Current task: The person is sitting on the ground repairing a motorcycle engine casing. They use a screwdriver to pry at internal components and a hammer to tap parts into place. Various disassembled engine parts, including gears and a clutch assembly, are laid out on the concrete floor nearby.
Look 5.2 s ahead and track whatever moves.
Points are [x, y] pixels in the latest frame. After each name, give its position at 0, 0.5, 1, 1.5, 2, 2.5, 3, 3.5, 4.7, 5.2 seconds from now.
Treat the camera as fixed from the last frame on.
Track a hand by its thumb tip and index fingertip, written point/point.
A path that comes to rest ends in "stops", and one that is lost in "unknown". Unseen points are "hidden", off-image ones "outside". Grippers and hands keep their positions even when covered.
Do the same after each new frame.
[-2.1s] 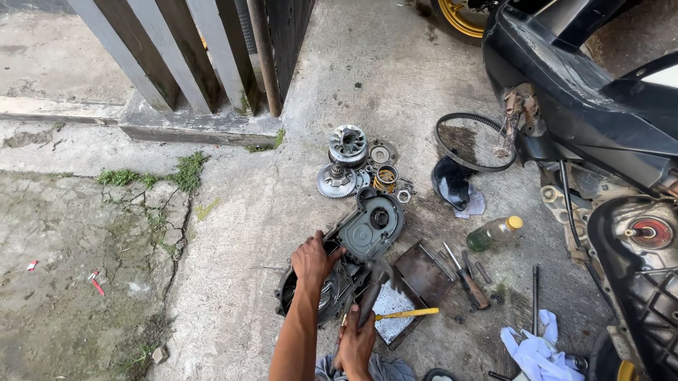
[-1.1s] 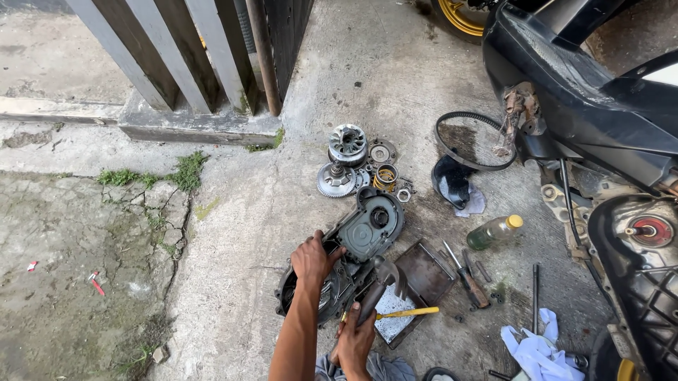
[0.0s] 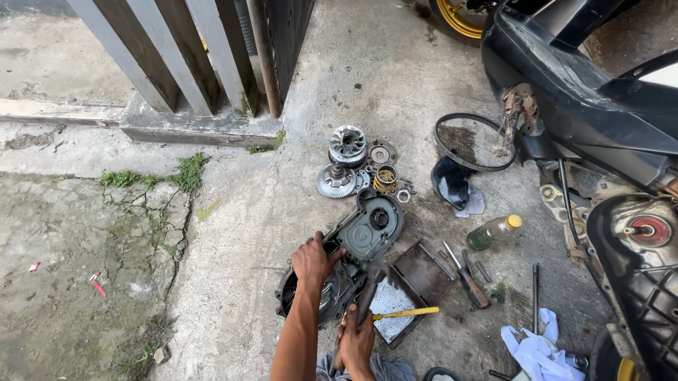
claw hammer with dark handle: [366, 297] [447, 185] [500, 301] [520, 320] [514, 326] stops
screwdriver with worn brown handle: [466, 276] [466, 276] [466, 276] [466, 276] [468, 274] [440, 262] [417, 269] [414, 270] [405, 276] [386, 290]
left hand: [344, 252]/[319, 241] [347, 252]/[324, 242] [350, 251]/[323, 242] [350, 252]/[322, 239] [352, 253]/[323, 241] [385, 238]/[376, 223] [403, 243]/[403, 235] [405, 242]/[404, 235] [362, 221]/[362, 223] [340, 234]/[328, 237]
right hand: [351, 308]/[348, 315] [432, 206]/[446, 202] [499, 320]/[508, 320] [510, 336]/[530, 336] [469, 291]/[479, 276] [443, 283]/[453, 262] [420, 288]/[428, 268] [418, 291]/[422, 271] [419, 293]/[407, 283] [391, 300]/[395, 287]

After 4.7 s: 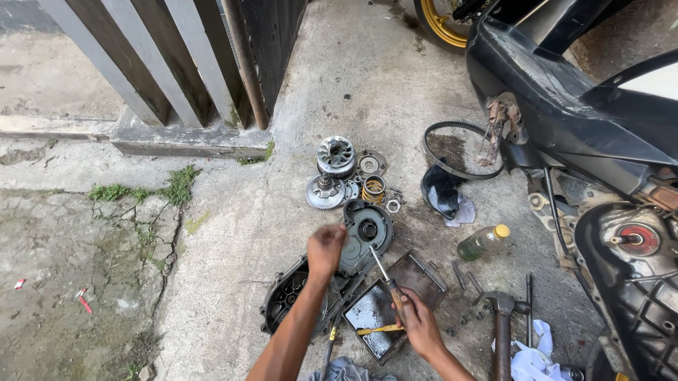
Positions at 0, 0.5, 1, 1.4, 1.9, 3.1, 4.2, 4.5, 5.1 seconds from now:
screwdriver with worn brown handle: [391, 284] [372, 297] [371, 298] [372, 288] [375, 292] [363, 285] [378, 282] [371, 284] [375, 288]
left hand: [345, 229]/[345, 231] [325, 242]/[315, 245] [326, 241]/[314, 246] [327, 241]/[315, 245] [327, 243]/[323, 242] [326, 244]/[322, 246] [326, 255]/[317, 240] [359, 289]/[371, 293] [367, 285]/[382, 286]
right hand: [404, 300]/[393, 290] [376, 308]/[381, 294] [377, 308]/[381, 295] [372, 289]/[379, 288] [376, 290]/[372, 289] [387, 293]/[364, 277] [376, 293]/[384, 291] [392, 290]/[375, 286] [393, 300]/[380, 289]

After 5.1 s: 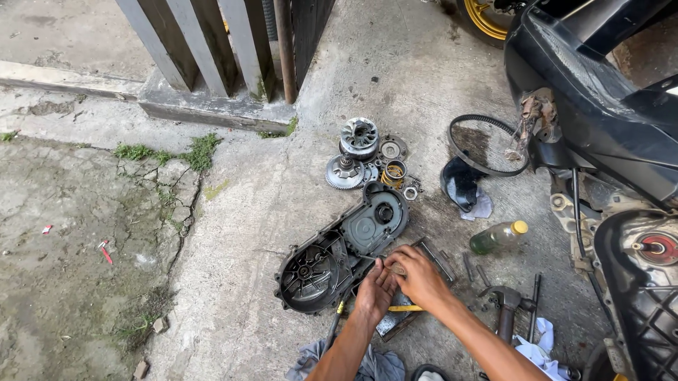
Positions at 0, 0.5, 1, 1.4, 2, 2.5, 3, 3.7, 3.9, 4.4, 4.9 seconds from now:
screwdriver with worn brown handle: [386, 262] [387, 264] [387, 261] [384, 259] [384, 258] [386, 260] [399, 260] [435, 255] [438, 255] [439, 238] [446, 238]
small metal screw: hidden hidden hidden hidden hidden hidden hidden [383, 242] [390, 245] [403, 255] [407, 255]
left hand: [376, 261]/[390, 263] [375, 258]/[388, 262] [382, 262]/[387, 256] [382, 264]/[386, 259] [352, 257]/[363, 253] [357, 256]/[363, 254] [361, 257]/[357, 246] [380, 248]/[381, 238] [384, 252]/[384, 242] [399, 261]/[397, 241] [402, 263]/[399, 246]
right hand: [401, 276]/[390, 265] [399, 282]/[386, 262] [393, 269]/[404, 249] [398, 270]/[410, 255] [402, 276]/[397, 248] [403, 274]/[403, 250] [414, 275]/[409, 258] [449, 279]/[438, 275] [438, 280]/[425, 262] [413, 261]/[421, 259] [416, 263]/[425, 256]

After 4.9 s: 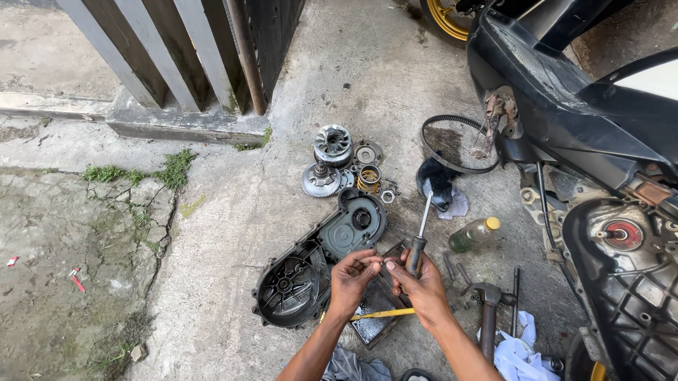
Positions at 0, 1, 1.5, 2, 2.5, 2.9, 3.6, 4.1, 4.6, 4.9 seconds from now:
screwdriver with worn brown handle: [418, 241] [421, 245] [420, 247] [427, 256] [425, 256] [425, 259] [425, 259] [425, 261] [425, 262] [421, 257]
small metal screw: [382, 260] [385, 264] [386, 265] [337, 271] hidden hidden hidden hidden hidden hidden
left hand: [377, 269]/[374, 252] [378, 271]/[374, 254] [379, 271]/[375, 255] [336, 278]/[334, 271] [343, 275]/[337, 267] [340, 271]/[343, 269] [344, 273]/[352, 271] [335, 273]/[335, 254] [331, 272]/[343, 251] [341, 273]/[340, 252]
right hand: [391, 268]/[400, 261] [393, 272]/[401, 262] [394, 272]/[400, 268] [402, 277]/[409, 274] stops

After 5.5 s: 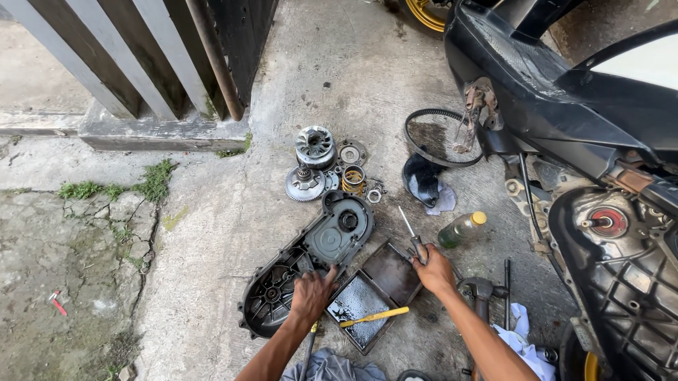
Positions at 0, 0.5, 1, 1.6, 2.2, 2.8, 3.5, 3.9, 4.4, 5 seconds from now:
screwdriver with worn brown handle: [415, 238] [414, 235] [409, 239] [340, 255] [335, 254] [325, 251] [323, 250] [327, 252] [321, 246] [418, 259]
dark grey engine casing cover: [307, 264] [307, 264] [307, 264] [310, 260] [313, 261] [321, 262] [321, 264] [322, 264] [321, 264] [314, 260]
left hand: [336, 283]/[331, 264] [339, 286]/[333, 268] [335, 286]/[323, 268] [308, 260]/[287, 244] [309, 258]/[290, 246] [323, 252]/[306, 242] [316, 253]/[304, 246] [321, 253]/[307, 246] [318, 252]/[303, 242] [314, 246]/[295, 241]
right hand: [416, 261]/[425, 250] [416, 254]/[424, 244] [416, 260]/[423, 245] [345, 266]/[344, 255] [335, 257]/[339, 257] [323, 246]/[329, 262] [314, 258]/[330, 261] [324, 251]/[327, 255] [321, 258]/[331, 265] [421, 277]/[424, 257]

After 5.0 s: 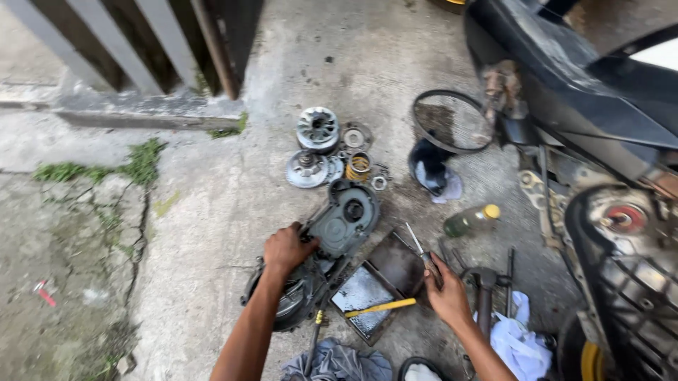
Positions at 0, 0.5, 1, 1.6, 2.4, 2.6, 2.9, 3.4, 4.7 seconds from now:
claw hammer with dark handle: [484, 307] [484, 307] [490, 312] [462, 286] [337, 275] stops
left hand: [316, 241]/[296, 234] [319, 257]/[291, 231] [310, 262]/[289, 243] [308, 258]/[287, 245] [309, 257]/[292, 241] stops
right hand: [429, 276]/[432, 255] [442, 270]/[445, 250] [479, 318]/[498, 323] [454, 293]/[451, 278] [327, 286]/[327, 289] [324, 289]/[326, 292] [327, 286]/[328, 289] [322, 287]/[324, 291] [327, 287]/[328, 286]

